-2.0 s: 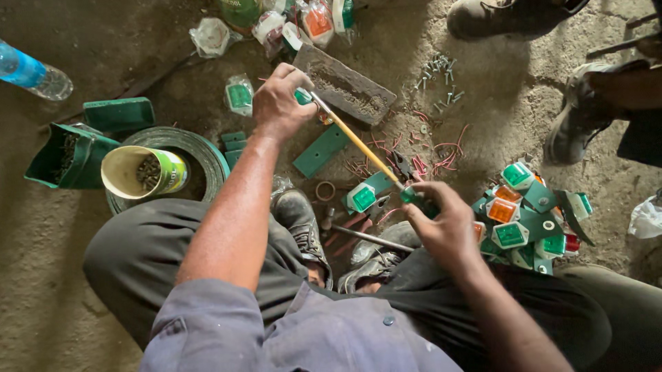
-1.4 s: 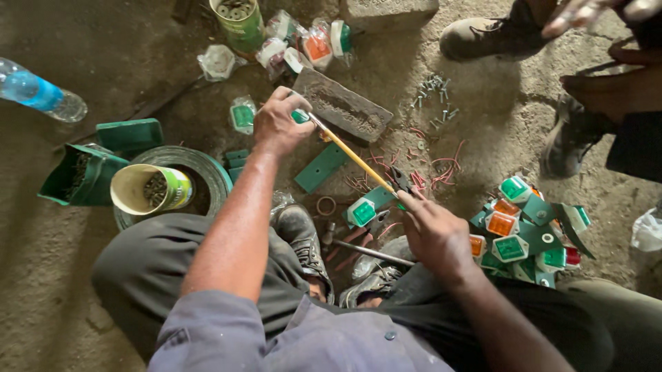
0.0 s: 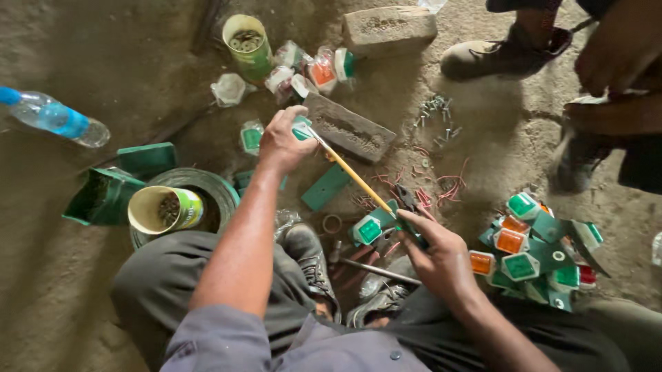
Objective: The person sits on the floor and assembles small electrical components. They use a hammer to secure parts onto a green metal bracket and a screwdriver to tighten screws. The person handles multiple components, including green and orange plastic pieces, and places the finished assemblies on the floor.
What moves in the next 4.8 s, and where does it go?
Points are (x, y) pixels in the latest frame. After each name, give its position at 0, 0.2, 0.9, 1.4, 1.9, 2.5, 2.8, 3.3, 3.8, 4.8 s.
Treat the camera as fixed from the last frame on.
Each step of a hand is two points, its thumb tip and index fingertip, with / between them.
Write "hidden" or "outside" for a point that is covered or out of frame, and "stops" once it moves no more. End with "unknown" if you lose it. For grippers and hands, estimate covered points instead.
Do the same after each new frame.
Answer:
screwdriver with yellow shaft and green handle: (365, 186) (366, 189) (363, 189) (358, 189) (359, 189) (359, 187) (357, 194) (356, 184) (352, 187) (346, 189)
green hexagonal light on green bracket: (301, 129) (299, 129) (296, 128) (295, 126) (295, 126) (293, 129) (295, 129) (291, 126) (288, 127) (281, 135)
left hand: (312, 139)/(297, 108) (310, 138)/(298, 107) (309, 140)/(289, 100) (307, 139)/(291, 106) (307, 138)/(291, 103) (307, 138)/(289, 107) (305, 138)/(292, 110) (306, 134)/(290, 108) (299, 133)/(285, 110) (294, 141)/(280, 115)
right hand: (394, 233)/(395, 210) (397, 237)/(399, 213) (399, 237)/(399, 215) (396, 240)/(396, 218) (393, 241)/(396, 217) (396, 238)/(399, 216) (393, 230)/(385, 220) (394, 226)/(394, 219) (387, 232)/(383, 212) (385, 229)/(390, 223)

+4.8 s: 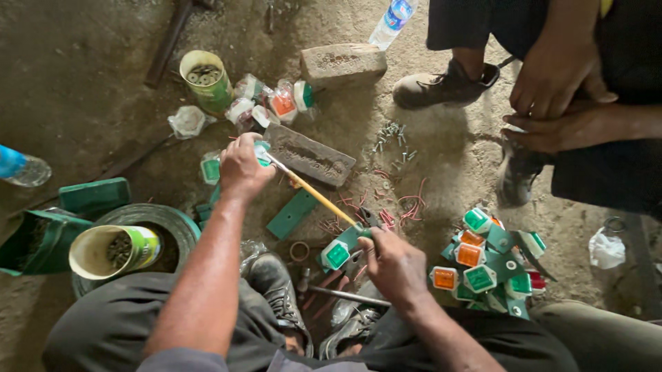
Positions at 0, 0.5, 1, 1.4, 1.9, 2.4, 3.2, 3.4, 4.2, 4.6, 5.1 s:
screwdriver with yellow shaft and green handle: (326, 203) (336, 212) (342, 211) (340, 217) (354, 223) (365, 232) (402, 293) stops
green hexagonal light on green bracket: (262, 154) (276, 163) (281, 171) (283, 172) (282, 185) hidden hidden hidden hidden (298, 322) (298, 322)
left hand: (275, 159)/(260, 134) (286, 171)/(270, 149) (289, 175)/(274, 154) (293, 179)/(279, 156) (296, 193)/(275, 173) (323, 165)/(310, 137) (390, 82)/(399, 51) (388, 85)/(401, 53) (368, 93)/(369, 36) (374, 177)/(415, 119) (405, 144)/(404, 74)
right hand: (365, 240)/(370, 234) (368, 250)/(375, 247) (375, 243)/(380, 242) (374, 252)/(381, 249) (384, 248)/(386, 253) (382, 221)/(404, 196) (477, 123)/(525, 82) (475, 130)/(526, 80) (454, 138)/(494, 90) (477, 184)/(474, 179) (549, 199)/(518, 70)

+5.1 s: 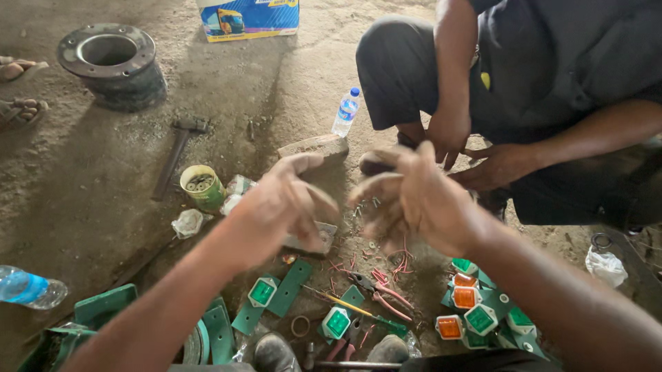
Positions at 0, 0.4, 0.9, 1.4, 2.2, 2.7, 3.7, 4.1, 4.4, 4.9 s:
left hand: (313, 194)/(319, 162) (262, 151)/(301, 173) (297, 124)/(309, 137) (315, 173)/(309, 177) (298, 199)/(300, 190) (291, 201)/(299, 197) (345, 136)/(352, 145) (328, 187)/(337, 195) (325, 187)/(334, 196) (312, 185)/(303, 189)
right hand: (396, 204)/(367, 146) (411, 172)/(371, 180) (289, 142)/(292, 143) (325, 166)/(306, 161) (280, 213)/(286, 207) (276, 211)/(278, 203) (359, 128)/(359, 131) (314, 179)/(314, 187) (318, 187)/(316, 197) (345, 199)/(356, 185)

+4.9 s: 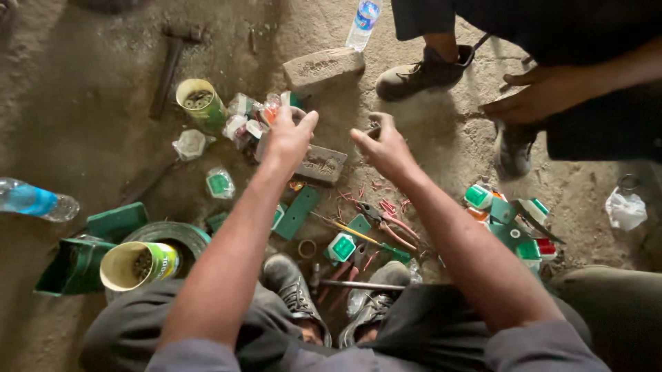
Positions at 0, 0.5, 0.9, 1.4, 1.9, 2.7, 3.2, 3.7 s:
screwdriver with yellow shaft and green handle: (361, 236) (361, 236) (361, 236) (361, 236) (361, 236) (344, 225) (329, 196) (268, 136)
green hexagonal light on green bracket: (277, 216) (277, 216) (277, 216) (277, 216) (277, 216) (277, 216) (270, 205) (263, 178)
left hand: (317, 119)/(308, 122) (339, 113)/(343, 122) (395, 64)/(402, 80) (325, 120)/(330, 132) (452, 185)/(444, 105) (269, 213)/(248, 204) (285, 225)/(263, 209) (286, 196)/(262, 175)
right hand: (354, 137)/(368, 121) (358, 111)/(340, 113) (417, 79)/(385, 68) (337, 140)/(333, 142) (376, 240)/(383, 214) (381, 247)/(382, 245) (376, 236)/(379, 233) (368, 229)/(368, 214)

